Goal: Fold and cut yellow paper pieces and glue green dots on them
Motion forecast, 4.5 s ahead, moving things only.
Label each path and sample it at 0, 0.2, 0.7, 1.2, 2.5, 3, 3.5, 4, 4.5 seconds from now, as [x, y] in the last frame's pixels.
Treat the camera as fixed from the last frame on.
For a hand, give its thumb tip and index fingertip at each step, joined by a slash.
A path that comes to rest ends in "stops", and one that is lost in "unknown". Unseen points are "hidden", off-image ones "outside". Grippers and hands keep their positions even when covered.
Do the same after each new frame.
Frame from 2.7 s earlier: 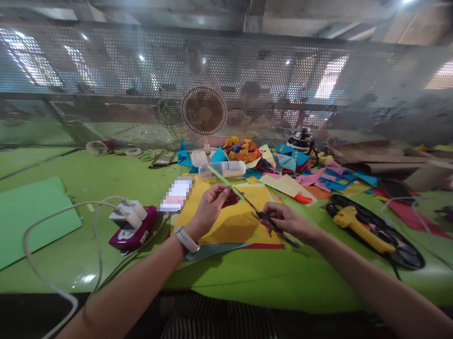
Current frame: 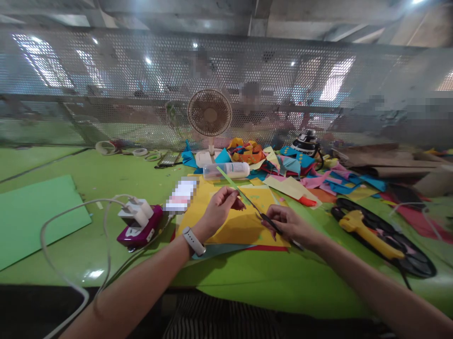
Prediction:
green paper strip: [234, 186] [234, 186] [236, 187] [236, 187] [237, 189] [238, 191] stops

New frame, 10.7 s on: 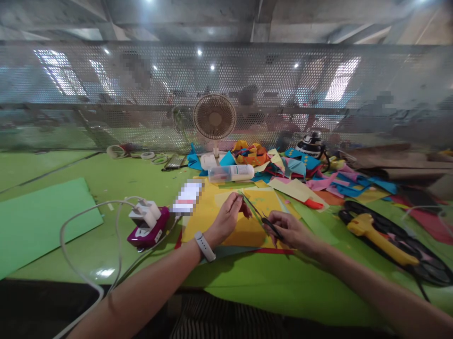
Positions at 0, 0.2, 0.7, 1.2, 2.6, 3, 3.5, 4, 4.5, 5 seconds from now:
green paper strip: [248, 204] [248, 205] [249, 205] [235, 189] [253, 211] [257, 214] [263, 218] [254, 208] [252, 208] [250, 205]
black-handled scissors: [264, 219] [264, 220] [265, 218] [294, 206] [311, 209] [311, 209] [311, 209] [311, 209] [301, 213] [296, 211]
left hand: [244, 198]/[245, 205] [245, 197]/[245, 206] [244, 197]/[245, 205] [225, 181]/[226, 186] [246, 197]/[247, 203] [264, 216]/[260, 228] [262, 214]/[260, 230] [254, 209]/[256, 215] [252, 208]/[252, 213] [251, 212]/[253, 209]
right hand: [263, 228]/[270, 230] [262, 229]/[270, 230] [264, 225]/[272, 227] [295, 209]/[300, 206] [270, 232]/[256, 231] [270, 237]/[260, 236] [275, 222]/[268, 219] [291, 204]/[295, 202] [300, 206]/[301, 201] [296, 213]/[298, 209]

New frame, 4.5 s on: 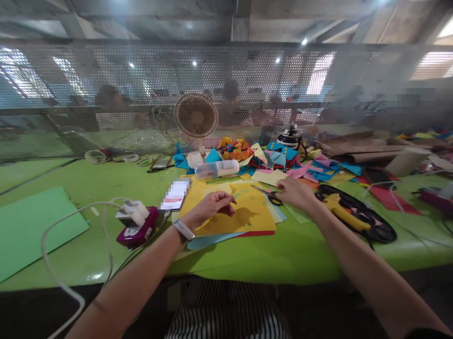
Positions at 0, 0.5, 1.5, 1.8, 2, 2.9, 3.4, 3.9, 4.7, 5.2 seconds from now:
black-handled scissors: [270, 196] [267, 195] [242, 205] [235, 206] [234, 205] [242, 181] stops
right hand: [279, 193]/[281, 189] [277, 200]/[278, 197] [253, 208]/[261, 215] [251, 208]/[258, 218] [250, 210]/[257, 217] [247, 216]/[257, 217] stops

